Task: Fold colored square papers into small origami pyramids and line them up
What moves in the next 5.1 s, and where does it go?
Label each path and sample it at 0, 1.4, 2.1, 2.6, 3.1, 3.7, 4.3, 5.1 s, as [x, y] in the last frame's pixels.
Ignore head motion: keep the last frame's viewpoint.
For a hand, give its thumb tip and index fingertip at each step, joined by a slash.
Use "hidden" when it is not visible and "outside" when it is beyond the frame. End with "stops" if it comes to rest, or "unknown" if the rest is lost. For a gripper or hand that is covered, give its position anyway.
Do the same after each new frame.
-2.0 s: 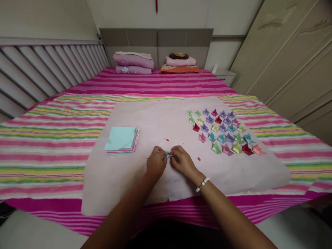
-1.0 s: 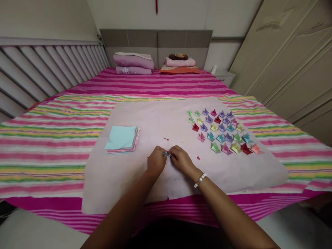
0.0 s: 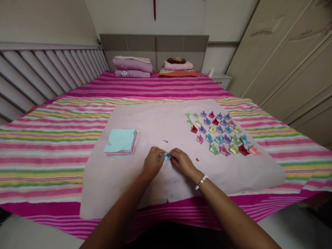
small blue origami pyramid: [167, 157] [167, 156] [168, 157] [175, 162] [189, 162] [192, 159] [192, 153] [190, 153]
left hand: [163, 155]/[165, 153] [165, 155]/[166, 155] [165, 156]/[168, 157] [171, 160]/[177, 161] [185, 160]/[191, 161] [187, 159]/[193, 158] [187, 158]/[190, 155] [190, 153]/[190, 154]
right hand: [173, 158]/[167, 158] [172, 160]/[167, 162] [174, 160]/[167, 157] [176, 157]/[175, 155] [191, 160]/[188, 157] [194, 169]/[189, 162] [198, 161]/[197, 150] [196, 153]/[191, 149]

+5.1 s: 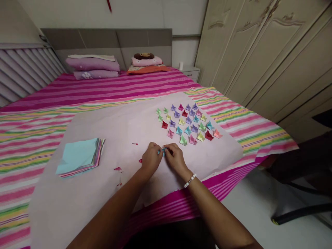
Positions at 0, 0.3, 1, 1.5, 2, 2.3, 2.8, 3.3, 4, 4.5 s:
small blue origami pyramid: [162, 151] [163, 152] [164, 157] [164, 158] [166, 151] [167, 151] [166, 151] [166, 153] [172, 144] [173, 143]
left hand: [161, 150]/[162, 152] [162, 152]/[164, 154] [162, 155]/[166, 157] [162, 157]/[167, 155] [165, 157]/[168, 156] [166, 156]/[169, 156] [167, 156]/[169, 158] [166, 157]/[169, 160] [156, 158]/[159, 157] [143, 165]/[146, 165]
right hand: [167, 149]/[162, 147] [169, 152]/[161, 150] [169, 157]/[164, 157] [168, 161]/[165, 162] [170, 158]/[168, 157] [171, 158]/[167, 156] [170, 158]/[166, 157] [169, 158]/[166, 158] [175, 149]/[173, 152] [174, 148]/[176, 145]

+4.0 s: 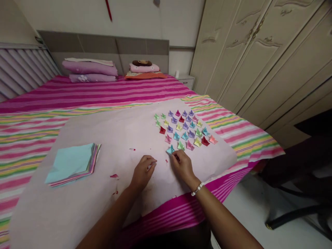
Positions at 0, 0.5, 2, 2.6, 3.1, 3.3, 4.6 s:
small blue origami pyramid: [171, 150] [171, 149] [164, 153] stops
left hand: [154, 164]/[157, 163] [140, 172]/[144, 171] [88, 175]/[86, 165] [86, 175]/[87, 166] [82, 175]/[88, 166] [81, 175]/[88, 166] unknown
right hand: [173, 155]/[171, 158] [172, 154]/[173, 151] [94, 172]/[88, 167] [93, 168]/[88, 164] [92, 168]/[86, 165] [92, 169]/[85, 166] [94, 168]/[88, 167]

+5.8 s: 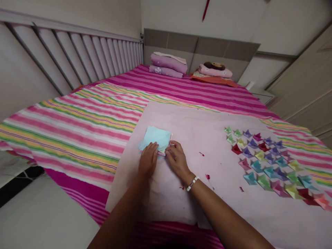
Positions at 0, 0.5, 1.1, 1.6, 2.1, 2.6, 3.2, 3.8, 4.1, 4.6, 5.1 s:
light blue square paper sheet: [156, 138] [156, 138] [156, 138] [156, 138] [155, 137] [155, 135] [192, 147] [197, 184] [213, 190] [242, 223] [233, 235]
left hand: [157, 151]/[159, 146] [157, 152]/[160, 146] [157, 151]/[160, 145] [158, 152]/[160, 145] [158, 153]/[160, 146] [159, 152]/[150, 139] [157, 155]/[153, 143] [186, 180]/[190, 175] [204, 184]/[198, 172] [232, 208]/[222, 196] [221, 219]/[186, 165]
right hand: [168, 151]/[165, 151] [166, 149]/[163, 149] [166, 148]/[163, 148] [165, 147]/[162, 149] [163, 147]/[164, 149] [164, 141]/[162, 142] [206, 145]/[206, 149] [201, 229]/[205, 212] [244, 205]/[231, 192] [262, 231]/[250, 221] [258, 229]/[247, 210]

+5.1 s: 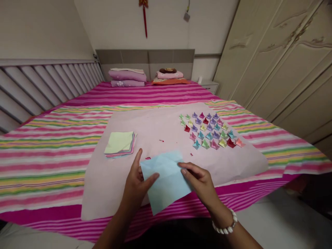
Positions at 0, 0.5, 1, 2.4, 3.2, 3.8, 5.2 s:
light blue square paper sheet: [166, 180] [164, 167] [163, 162] [150, 162] [154, 159] [159, 167] [164, 173]
left hand: [159, 174]/[139, 151] [156, 179]/[153, 161] [134, 158]/[150, 151] [150, 162]/[153, 162] [159, 173]/[162, 166] [160, 170]/[159, 174] [159, 177]/[157, 168]
right hand: [182, 170]/[178, 163] [177, 169]/[176, 164] [175, 158]/[180, 160] [165, 181]/[171, 155] [165, 171]/[165, 174] [164, 172]/[166, 173] [170, 161]/[173, 164]

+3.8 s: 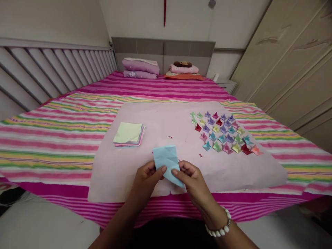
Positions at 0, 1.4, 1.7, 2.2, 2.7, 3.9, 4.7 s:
light blue square paper sheet: [168, 163] [172, 170] [172, 170] [171, 171] [173, 175] [170, 180] [169, 166]
left hand: [169, 167]/[167, 171] [167, 174]/[165, 164] [167, 172]/[164, 176] [163, 167]/[163, 174] [165, 170]/[165, 177] [162, 178]/[166, 163] [167, 166]/[164, 173]
right hand: [173, 169]/[174, 170] [181, 159]/[183, 162] [177, 165]/[179, 147] [173, 162]/[173, 171] [175, 161]/[174, 168] [175, 175]/[170, 170] [167, 185]/[168, 170]

